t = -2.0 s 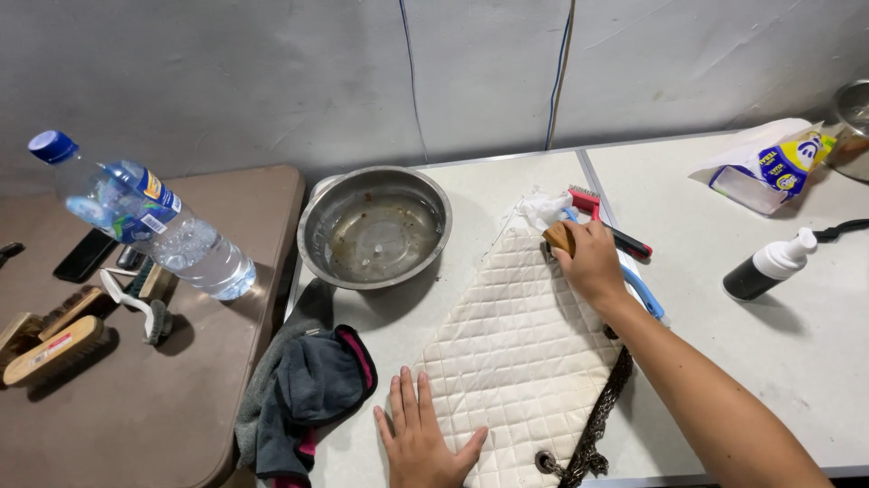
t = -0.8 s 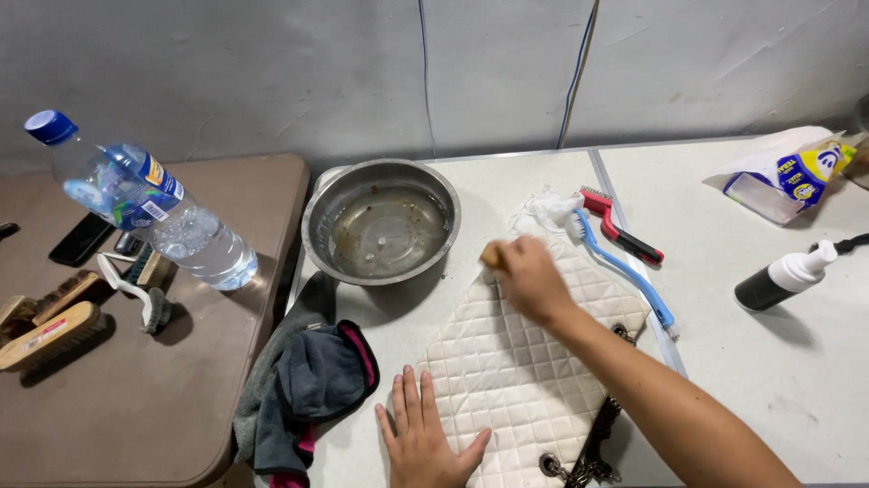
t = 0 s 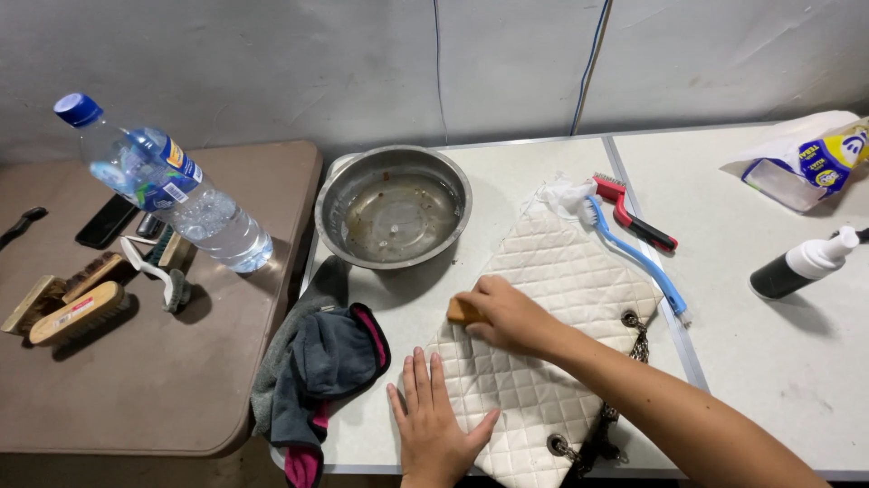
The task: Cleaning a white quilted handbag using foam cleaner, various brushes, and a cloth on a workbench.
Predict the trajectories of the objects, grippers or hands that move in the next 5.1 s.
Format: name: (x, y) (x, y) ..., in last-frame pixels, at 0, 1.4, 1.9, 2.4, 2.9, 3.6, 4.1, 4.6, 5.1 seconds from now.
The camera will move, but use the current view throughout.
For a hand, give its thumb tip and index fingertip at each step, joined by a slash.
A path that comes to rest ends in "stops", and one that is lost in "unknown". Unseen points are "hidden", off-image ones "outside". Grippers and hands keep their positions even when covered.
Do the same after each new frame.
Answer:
wooden brush with black bristles: (462, 313) (532, 383) (569, 395) (579, 396) (577, 397) (638, 298) (650, 300) (630, 298) (615, 260)
right hand: (471, 309)/(468, 309) (535, 392)/(524, 372) (571, 391)/(564, 372) (577, 411)/(567, 373) (571, 411)/(562, 374) (621, 312)/(628, 277) (632, 310)/(641, 279) (617, 309)/(619, 275) (603, 283)/(608, 254)

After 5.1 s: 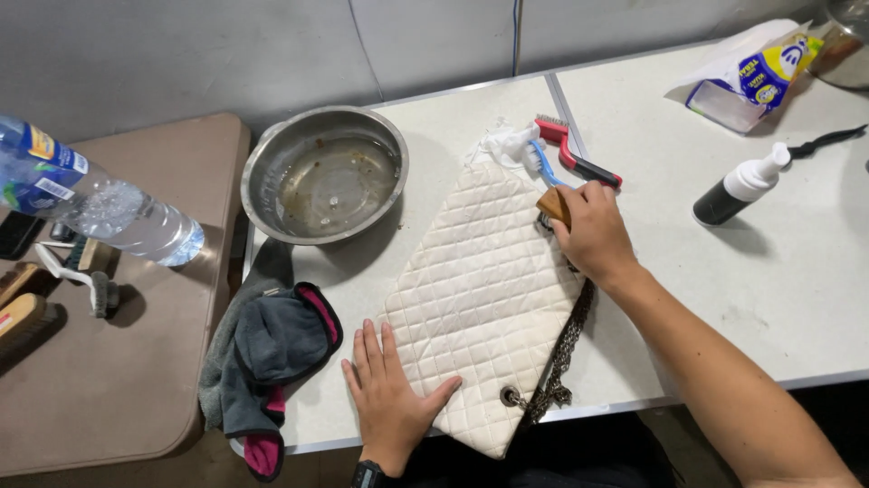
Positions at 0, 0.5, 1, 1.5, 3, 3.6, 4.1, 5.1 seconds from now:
wooden brush with black bristles: (553, 207) (680, 242) (684, 271) (691, 270) stops
gray and pink cloth: (282, 350) (282, 350) (278, 340) (536, 366) (575, 209) (492, 340) (578, 327) (505, 230)
left hand: (460, 382)/(384, 328) (455, 385)/(385, 330) (243, 348)/(236, 344) (479, 457)/(468, 425) (452, 384)/(360, 329) (451, 386)/(364, 327) stops
right hand: (548, 232)/(550, 201) (673, 229)/(681, 211) (667, 282)/(670, 258) (569, 340)/(509, 305) (580, 215)/(565, 209) (508, 389)/(471, 366) (602, 313)/(577, 311) (466, 247)/(462, 212)

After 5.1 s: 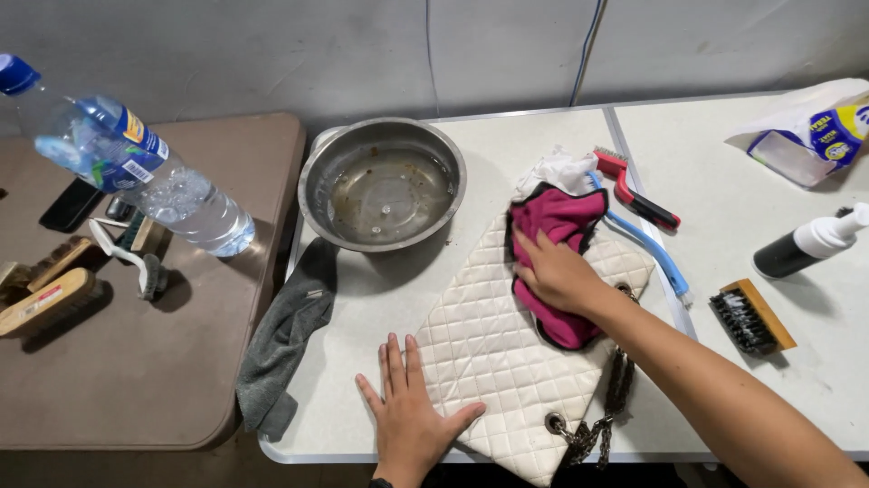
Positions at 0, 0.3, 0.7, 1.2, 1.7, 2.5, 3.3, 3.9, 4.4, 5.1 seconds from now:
gray and pink cloth: (557, 258) (491, 354) (570, 327) (556, 261) (519, 383) (537, 304) (345, 421) (300, 376) stops
black and white foam pump bottle: (808, 244) (808, 244) (808, 244) (808, 244) (808, 244) (808, 244) (808, 244) (808, 244) (821, 229) (609, 395)
left hand: (485, 406)/(407, 338) (485, 407)/(407, 339) (486, 406)/(406, 340) (485, 405)/(405, 339) (482, 405)/(405, 339) (487, 406)/(407, 339) (349, 404)/(296, 403) (410, 414)/(388, 382) (494, 443)/(414, 358) (505, 439)/(419, 355)
right hand: (514, 270)/(511, 234) (493, 404)/(472, 390) (552, 356)/(543, 334) (514, 265)/(517, 237) (521, 416)/(494, 406) (514, 307)/(505, 287) (362, 431)/(340, 391) (811, 328)/(829, 312) (802, 235)/(841, 213) (599, 413)/(579, 368)

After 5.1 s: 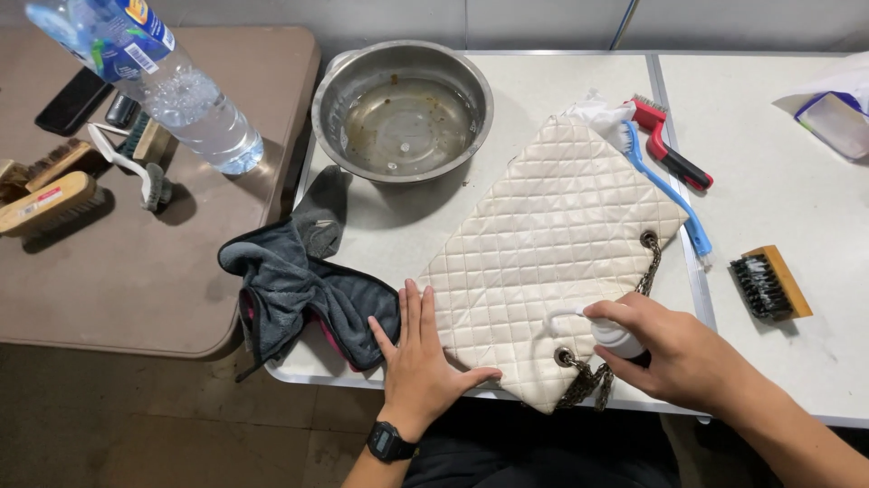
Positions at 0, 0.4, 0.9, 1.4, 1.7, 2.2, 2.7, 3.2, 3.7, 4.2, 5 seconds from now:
black and white foam pump bottle: (618, 336) (604, 323) (529, 311) (769, 186) outside (854, 219) stops
blue long-handled brush: (668, 188) (668, 188) (668, 188) (668, 188) (668, 188) (668, 188) (663, 231) (511, 359) (521, 310) (522, 288) (516, 274)
left hand: (502, 375)/(425, 288) (502, 377)/(426, 287) (503, 376)/(420, 289) (499, 376)/(421, 289) (495, 376)/(419, 290) (495, 375)/(419, 289) (503, 373)/(423, 287) (498, 373)/(421, 289) (479, 364)/(423, 295) stops
right hand: (601, 356)/(588, 311) (586, 348)/(578, 280) (527, 328)/(508, 286) (710, 220)/(811, 120) (835, 201)/outside (719, 222)/(708, 188) (698, 278)/(674, 258) (560, 364)/(538, 333) (557, 340)/(537, 313) (551, 321)/(535, 300) (538, 302)/(525, 283)

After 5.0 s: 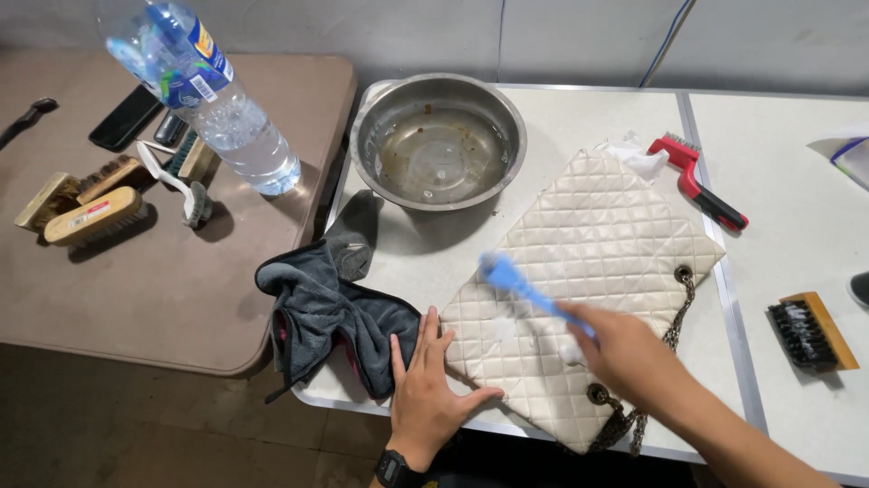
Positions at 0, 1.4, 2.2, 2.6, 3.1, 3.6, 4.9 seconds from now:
blue long-handled brush: (546, 304) (562, 356) (639, 359) (648, 334) (639, 321) (566, 391) (577, 345)
left hand: (505, 393)/(446, 325) (506, 393)/(437, 310) (503, 392)/(449, 324) (496, 390)/(451, 331) (470, 365)/(453, 332) (451, 335)/(448, 340) (451, 323)/(444, 317)
right hand: (568, 334)/(554, 314) (610, 359)/(589, 335) (678, 397)/(656, 365) (665, 375)/(645, 342) (659, 362)/(644, 334) (617, 400)/(593, 368) (621, 363)/(602, 334)

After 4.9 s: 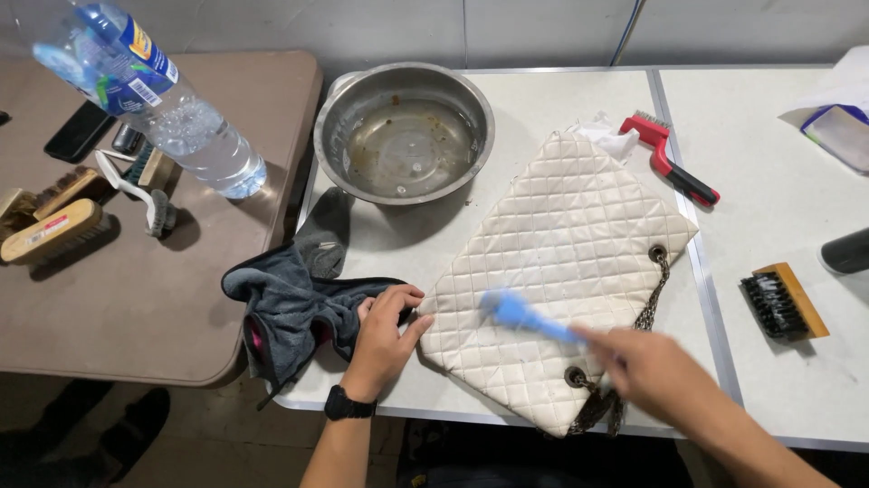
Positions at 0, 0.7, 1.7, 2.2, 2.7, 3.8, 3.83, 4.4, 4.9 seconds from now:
blue long-handled brush: (554, 329) (567, 263) (541, 265) (545, 258) (467, 166) (529, 310) (516, 331) (505, 317) (507, 333)
left hand: (430, 315)/(423, 309) (432, 318)/(424, 294) (430, 308)/(433, 300) (432, 308)/(434, 296) (429, 310)/(434, 298) (430, 307)/(426, 301) (430, 307)/(425, 301) (425, 311)/(422, 313) (425, 310)/(421, 314)
right hand: (599, 345)/(580, 316) (587, 295)/(572, 277) (570, 309)/(550, 282) (570, 305)/(554, 274) (485, 172)/(472, 183) (556, 329)/(544, 311) (547, 345)/(532, 329) (540, 323)/(523, 303) (545, 334)/(526, 315)

